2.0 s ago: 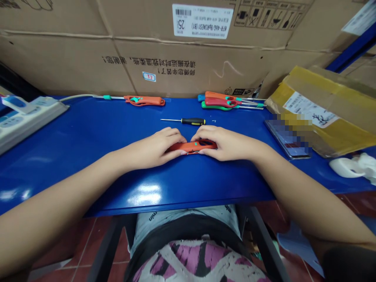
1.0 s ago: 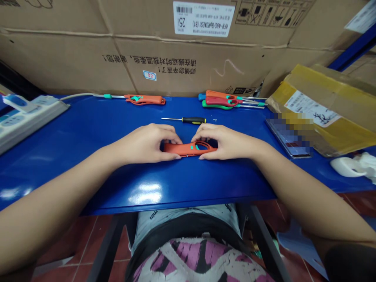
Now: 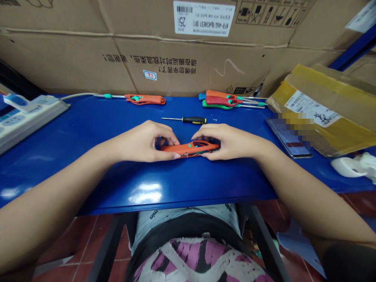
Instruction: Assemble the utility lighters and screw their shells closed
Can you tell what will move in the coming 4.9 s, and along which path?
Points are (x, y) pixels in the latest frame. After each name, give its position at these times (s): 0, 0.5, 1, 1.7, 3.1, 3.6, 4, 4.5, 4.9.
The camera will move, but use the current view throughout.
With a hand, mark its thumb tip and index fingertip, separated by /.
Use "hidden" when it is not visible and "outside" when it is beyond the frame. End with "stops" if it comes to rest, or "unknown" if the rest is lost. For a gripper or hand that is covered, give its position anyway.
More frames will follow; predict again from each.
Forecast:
orange lighter shell cover: (189, 147) (189, 148) (189, 146) (190, 140) (189, 117) (191, 113) (189, 114) (179, 105) (180, 110)
left hand: (180, 156)/(179, 151) (182, 156)/(180, 153) (181, 154)/(180, 151) (182, 151)/(180, 145) (199, 142)/(182, 138) (199, 149)/(187, 140) (199, 149)/(187, 140) (194, 140)/(175, 133) (187, 148)/(172, 132)
right hand: (207, 154)/(193, 144) (206, 153)/(197, 151) (205, 150)/(192, 145) (203, 153)/(195, 140) (204, 151)/(195, 144) (204, 151)/(193, 143) (197, 151)/(193, 144) stops

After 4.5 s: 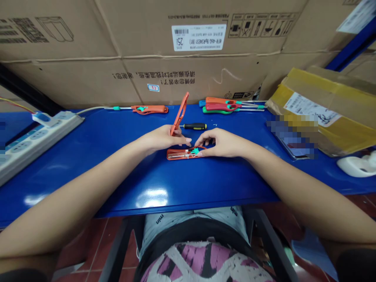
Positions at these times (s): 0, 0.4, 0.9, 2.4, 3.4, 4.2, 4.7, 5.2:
orange lighter shell cover: (180, 114) (182, 118) (185, 120) stops
left hand: (195, 146)/(177, 140) (189, 153)/(175, 139) (191, 154)/(177, 141) (190, 154)/(182, 146) (192, 155)/(180, 146) (193, 155)/(180, 142) (192, 155)/(180, 147) (192, 154)/(180, 145)

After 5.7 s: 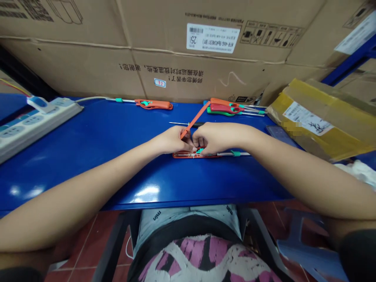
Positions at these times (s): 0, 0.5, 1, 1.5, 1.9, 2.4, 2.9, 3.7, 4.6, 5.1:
orange lighter shell cover: (195, 119) (195, 119) (196, 122) (207, 142) (207, 142) (201, 132) stops
left hand: (195, 151)/(192, 145) (195, 152)/(188, 141) (194, 150)/(193, 146) (205, 155)/(201, 150) (203, 157)/(201, 151) (206, 157)/(204, 148) stops
right hand: (204, 153)/(200, 151) (201, 160)/(200, 149) (211, 157)/(207, 148) (211, 156)/(209, 151) (211, 158)/(210, 158) (208, 156)/(209, 155) (214, 160)/(212, 157) (216, 168)/(210, 162) stops

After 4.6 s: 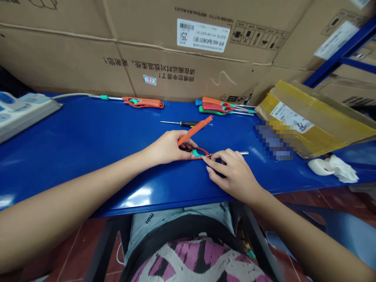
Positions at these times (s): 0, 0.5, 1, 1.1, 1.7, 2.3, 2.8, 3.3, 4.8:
orange lighter shell cover: (194, 131) (195, 131) (195, 130) (195, 131) (193, 128) (194, 132) (194, 131) (196, 139) (191, 149)
left hand: (196, 158)/(196, 148) (196, 158)/(196, 147) (197, 158)/(196, 148) (197, 158)/(196, 148) (195, 158)/(194, 148) (199, 158)/(196, 147) (199, 158)/(197, 147) (201, 154)/(192, 143) (183, 158)/(188, 143)

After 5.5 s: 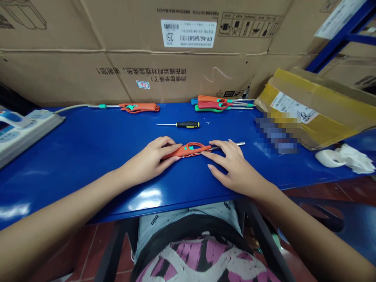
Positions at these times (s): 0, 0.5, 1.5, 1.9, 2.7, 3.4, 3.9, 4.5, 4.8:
orange lighter shell cover: (186, 150) (188, 149) (191, 150) (190, 148) (189, 148) (188, 148) (188, 149) (178, 127) (173, 134)
left hand: (179, 157)/(184, 145) (181, 159)/(187, 145) (183, 158)/(189, 146) (184, 155)/(188, 146) (182, 154)/(184, 146) (181, 154)/(183, 147) (182, 155)/(185, 147) (172, 135)/(173, 127) (170, 139)/(171, 132)
right hand: (212, 165)/(202, 155) (212, 165)/(205, 156) (211, 151)/(209, 149) (210, 150)/(207, 148) (208, 150)/(206, 147) (209, 148)/(205, 145) (209, 151)/(206, 149) (216, 127)/(212, 123) (199, 145)/(201, 147)

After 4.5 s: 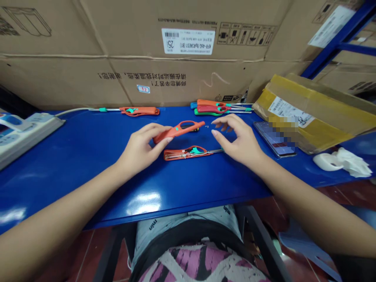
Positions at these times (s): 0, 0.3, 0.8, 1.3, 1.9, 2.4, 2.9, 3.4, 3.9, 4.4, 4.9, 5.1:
orange lighter shell cover: (178, 131) (173, 138) stops
left hand: (171, 139)/(173, 130) (169, 142)/(171, 136) (183, 163)/(185, 154) (182, 163)/(188, 150) (183, 163)/(192, 151) (183, 162)/(191, 151) (183, 163)/(188, 152) (182, 167)/(190, 154) (187, 163)/(188, 159) stops
right hand: (215, 131)/(211, 127) (199, 148)/(201, 150) (199, 155)/(199, 156) (197, 155)/(200, 156) (193, 150)/(197, 152) (195, 154)/(198, 158) (197, 152)/(198, 155) (193, 163)/(198, 156) (194, 167)/(195, 157) (195, 164)/(194, 161) stops

